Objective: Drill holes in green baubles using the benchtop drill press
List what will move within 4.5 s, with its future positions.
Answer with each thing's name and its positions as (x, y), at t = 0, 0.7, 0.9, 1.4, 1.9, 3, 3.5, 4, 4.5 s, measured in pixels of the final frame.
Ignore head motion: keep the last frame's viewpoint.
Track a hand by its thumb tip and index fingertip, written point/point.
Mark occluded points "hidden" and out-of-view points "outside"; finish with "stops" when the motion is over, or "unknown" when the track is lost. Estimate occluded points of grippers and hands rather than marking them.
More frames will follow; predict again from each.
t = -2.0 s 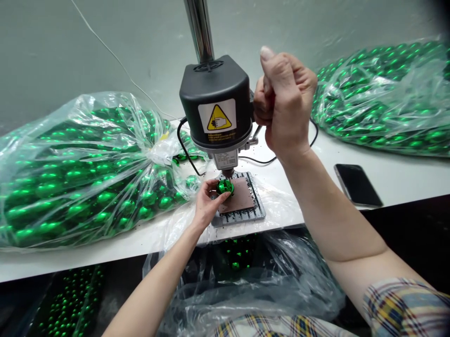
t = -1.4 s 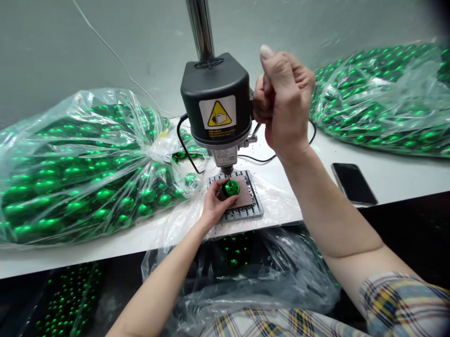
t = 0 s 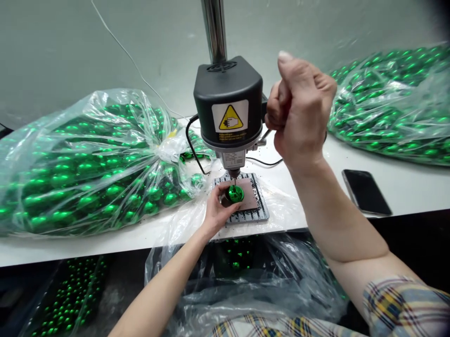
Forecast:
shiny green bauble: (197, 180) (197, 180) (195, 182) (184, 176) (212, 191) (237, 191) stops
drill press lever with red knob: (283, 108) (283, 105) (283, 104) (284, 105) (285, 106) (287, 105) (286, 115) (292, 153) (287, 173)
left hand: (242, 205)/(232, 190) (193, 174)/(198, 170) (193, 178)/(196, 172) (188, 173)/(179, 168) (213, 189)/(205, 183) (245, 199)/(234, 184) stops
right hand: (281, 40)/(290, 110) (279, 45)/(290, 106) (282, 46)/(289, 106) (292, 40)/(290, 106) (294, 36)/(292, 105) (284, 48)/(291, 104) (299, 54)/(294, 117) (284, 133)/(298, 167) (277, 170)/(292, 187)

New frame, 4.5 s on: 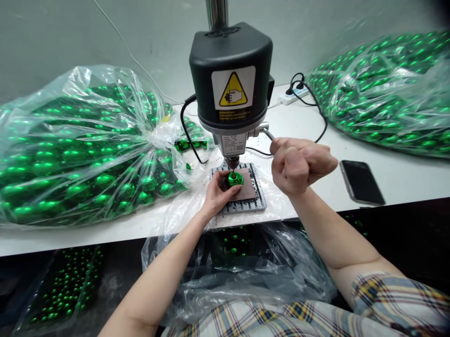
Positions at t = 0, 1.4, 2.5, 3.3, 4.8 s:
shiny green bauble: hidden hidden (224, 175) (228, 177) (235, 179)
drill press lever with red knob: (290, 159) (294, 78) (297, 77) (298, 78) (298, 85)
left hand: (243, 186)/(231, 175) (184, 171)/(185, 162) (228, 180)/(220, 167) (234, 185)/(224, 170) (242, 187)/(231, 175)
right hand: (280, 155)/(294, 175) outside/(300, 80) outside/(303, 78) unknown

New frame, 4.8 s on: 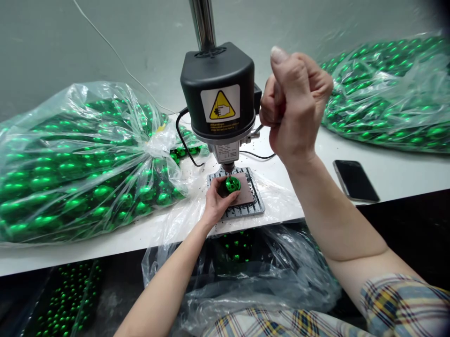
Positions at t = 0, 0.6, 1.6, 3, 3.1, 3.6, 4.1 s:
shiny green bauble: hidden hidden hidden hidden (183, 158) (180, 252) outside
drill press lever with red knob: (280, 99) (285, 122) (277, 164) (273, 88) (273, 90) (277, 79) (277, 81)
right hand: (302, 15)/(288, 103) (279, 85)/(284, 130) (272, 161)/(284, 180) (264, 27)/(280, 87) (267, 25)/(279, 84) (272, 32)/(284, 53) (331, 308)/(333, 312)

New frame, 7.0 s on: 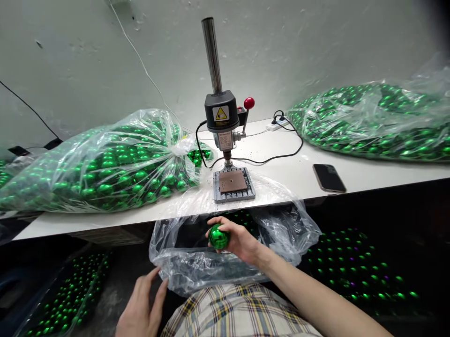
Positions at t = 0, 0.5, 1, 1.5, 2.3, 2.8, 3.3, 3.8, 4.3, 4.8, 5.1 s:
shiny green bauble: (219, 237) (212, 197) (216, 178) (215, 173) (221, 171) (224, 170) (232, 176) stops
drill press lever with red knob: (249, 104) (249, 104) (249, 104) (249, 104) (251, 103) (248, 103) (248, 103) (248, 103) (251, 111) (256, 137) (258, 151)
left hand: (170, 277)/(167, 262) (211, 197)/(209, 189) (212, 175)/(215, 174) (216, 171)/(215, 170) (223, 170)/(217, 167) (226, 171)/(222, 166) (237, 181)/(235, 170) (236, 179)/(229, 171) stops
right hand: (215, 228)/(207, 228) (223, 186)/(217, 186) (218, 181)/(219, 176) (264, 81)/(260, 86) (240, 82)/(243, 97) (240, 82)/(241, 99) (238, 83)/(242, 100) (238, 84)/(242, 100) (240, 90)/(246, 112) (243, 122)/(255, 144) (245, 141)/(259, 159)

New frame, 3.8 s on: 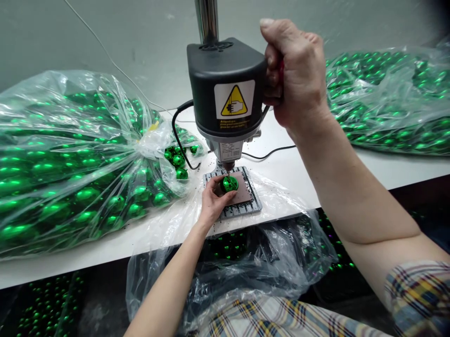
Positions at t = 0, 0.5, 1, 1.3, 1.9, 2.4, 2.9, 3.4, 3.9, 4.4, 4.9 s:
shiny green bauble: (229, 185) (230, 185) (230, 185) (230, 185) (238, 244) hidden hidden hidden hidden hidden hidden
shiny green bauble: (181, 173) (181, 173) (181, 173) (181, 173) (181, 173) (179, 174) (212, 194) (220, 183) (222, 183) (228, 186) (229, 186)
drill press lever with red knob: (281, 75) (295, 94) (294, 149) (284, 166) (288, 93) (289, 90) (291, 89) (295, 87) (296, 87) (298, 86) (297, 111)
left hand: (237, 192)/(225, 178) (239, 192)/(226, 179) (238, 192)/(227, 179) (238, 192)/(227, 179) (242, 240)/(235, 221) (182, 180)/(181, 170) (220, 200)/(205, 184) (226, 187)/(217, 176) (228, 187)/(220, 176) (235, 191)/(227, 176) (236, 191)/(228, 176)
right hand: (264, 22)/(277, 65) (281, 36)/(293, 98) (288, 125)/(294, 164) (277, 159)/(290, 182) (278, 36)/(287, 88) (280, 41)/(284, 88) (279, 15)/(285, 88) outside/(291, 87) outside/(290, 86) outside/(292, 88) (288, 59)/(290, 120)

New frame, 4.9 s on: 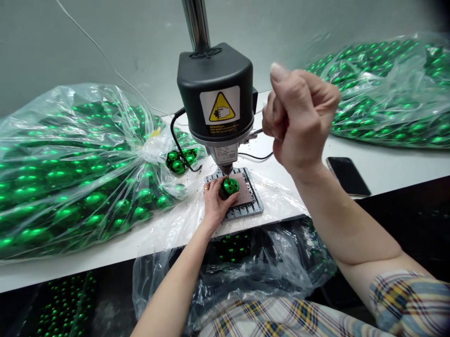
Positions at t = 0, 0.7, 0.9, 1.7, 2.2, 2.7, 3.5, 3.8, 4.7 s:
shiny green bauble: (178, 167) (178, 167) (178, 167) (175, 166) (188, 188) (222, 188) (229, 188) (229, 188) (228, 239)
drill press lever with red knob: (285, 114) (281, 162) (281, 151) (278, 94) (277, 93) (280, 91) (286, 131) (285, 158) (281, 95)
left hand: (237, 193)/(228, 177) (236, 193)/(228, 178) (236, 192)/(228, 177) (183, 169)/(183, 162) (185, 183)/(190, 180) (228, 192)/(220, 179) (237, 193)/(228, 177) (237, 193)/(228, 177) (225, 219)/(218, 206)
right hand: (270, 64)/(278, 123) (270, 157)/(289, 180) unknown

